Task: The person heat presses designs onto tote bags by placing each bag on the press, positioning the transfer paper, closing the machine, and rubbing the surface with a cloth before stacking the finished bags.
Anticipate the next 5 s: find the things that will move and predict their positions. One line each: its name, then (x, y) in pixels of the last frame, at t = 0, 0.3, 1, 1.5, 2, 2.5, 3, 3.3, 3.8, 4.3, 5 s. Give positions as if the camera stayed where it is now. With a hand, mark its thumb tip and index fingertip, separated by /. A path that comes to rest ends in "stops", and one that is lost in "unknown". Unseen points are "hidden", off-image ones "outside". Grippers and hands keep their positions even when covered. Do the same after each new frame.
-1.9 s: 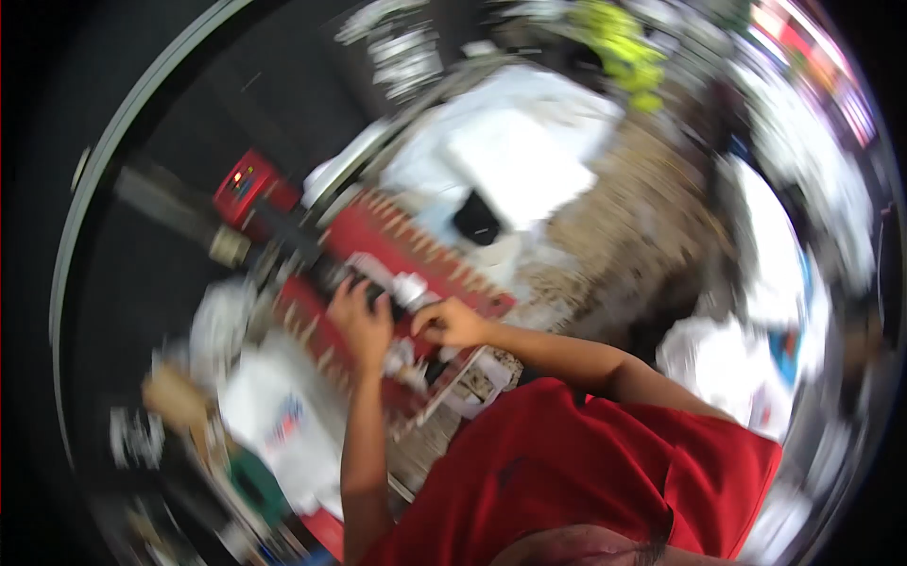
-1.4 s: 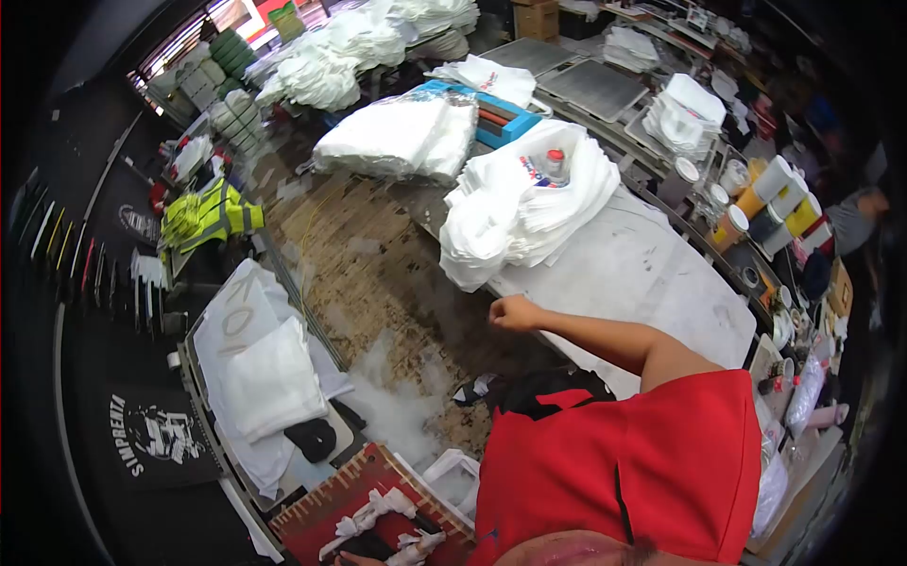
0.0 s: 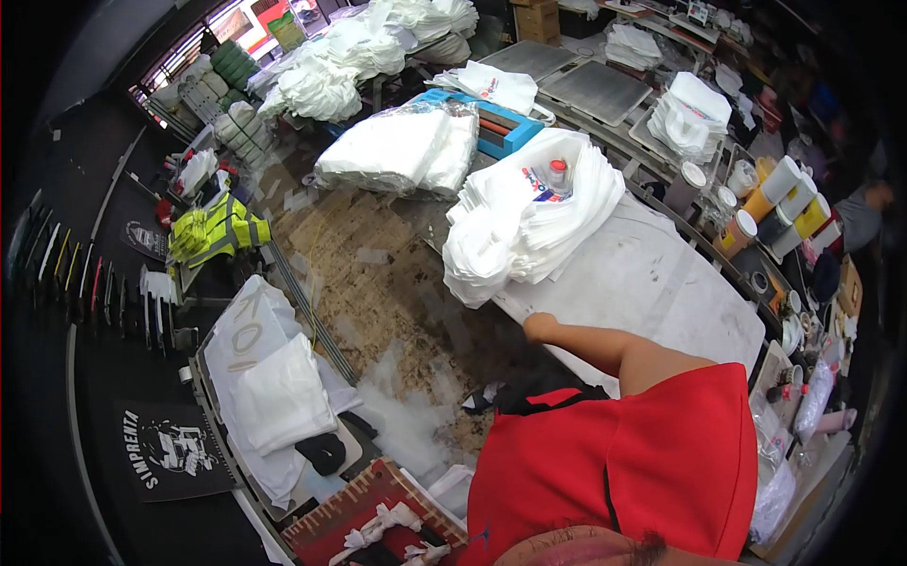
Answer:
red heat press with cloth-wrapped handle: (380, 535) (380, 535) (373, 564) outside (329, 559) stops
black cloth: (322, 451) (322, 451) (322, 451) (322, 451) (322, 451) (330, 453) (406, 404) (453, 438) (440, 432) (478, 372) (591, 311)
left hand: (350, 561)/outside outside outside outside outside (472, 514)/(485, 500) (431, 454)/(410, 446) (455, 445)/(434, 433) (451, 429)/(427, 421) (479, 414)/(469, 395) (498, 413)/(493, 403)
right hand: (534, 334)/(534, 332) (501, 360)/(502, 357) (444, 564)/(416, 557) outside/(438, 563) (287, 467)/(283, 461) (336, 462)/(323, 461) (405, 394)/(401, 393) (459, 424)/(450, 425) (474, 444)/(426, 414) (494, 382)/(474, 355) (597, 314)/(598, 294)

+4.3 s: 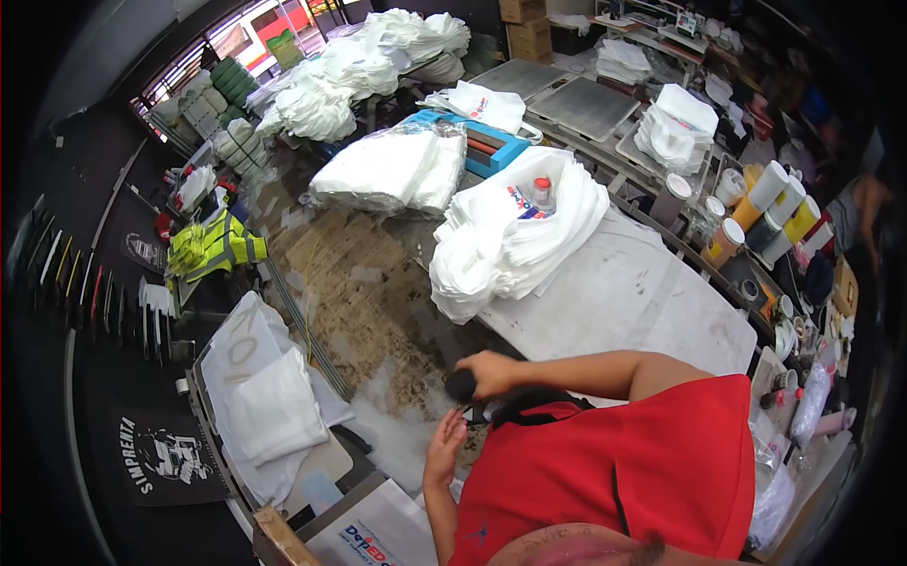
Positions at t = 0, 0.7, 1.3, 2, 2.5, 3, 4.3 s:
black cloth: (462, 385) (576, 325) (575, 322) (575, 322) (574, 321) hidden (271, 192)
left hand: (462, 425)/(453, 407) (482, 424)/(478, 415) (445, 396)/(443, 393) (419, 420)/(419, 431) (383, 372)/(385, 383) (330, 323)/(335, 330) (262, 185)/(269, 173)
right hand: (476, 394)/(457, 368) (582, 327)/(582, 308) (578, 322)/(579, 303) (574, 324)/(574, 303) (573, 321)/(573, 302) (500, 380)/(500, 384) (268, 180)/(273, 176)

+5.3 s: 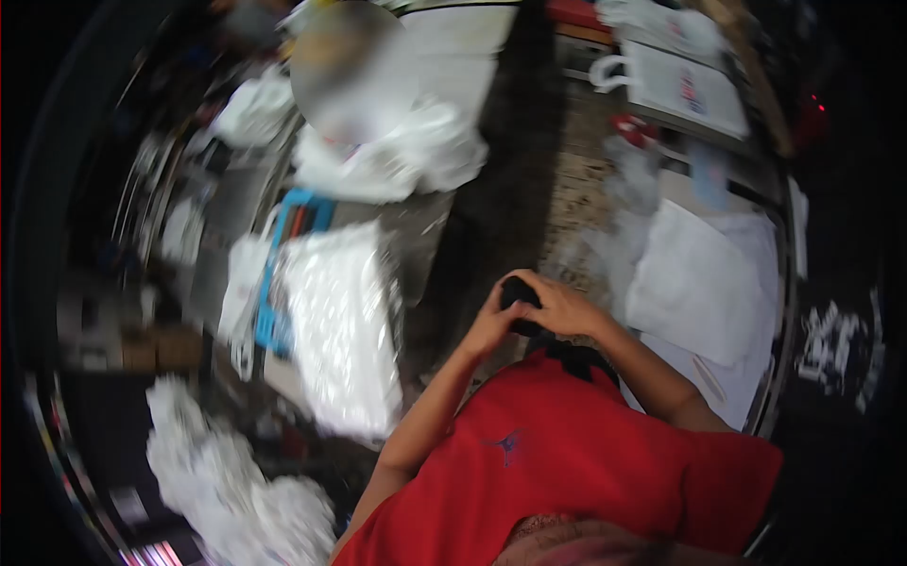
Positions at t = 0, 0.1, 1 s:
black cloth: (520, 304) (545, 265) (636, 122)
left hand: (526, 303)/(518, 276) (550, 262)/(542, 242) (637, 70)/(642, 77)
right hand: (514, 308)/(514, 271) (541, 293)/(542, 235) (634, 118)/(645, 112)

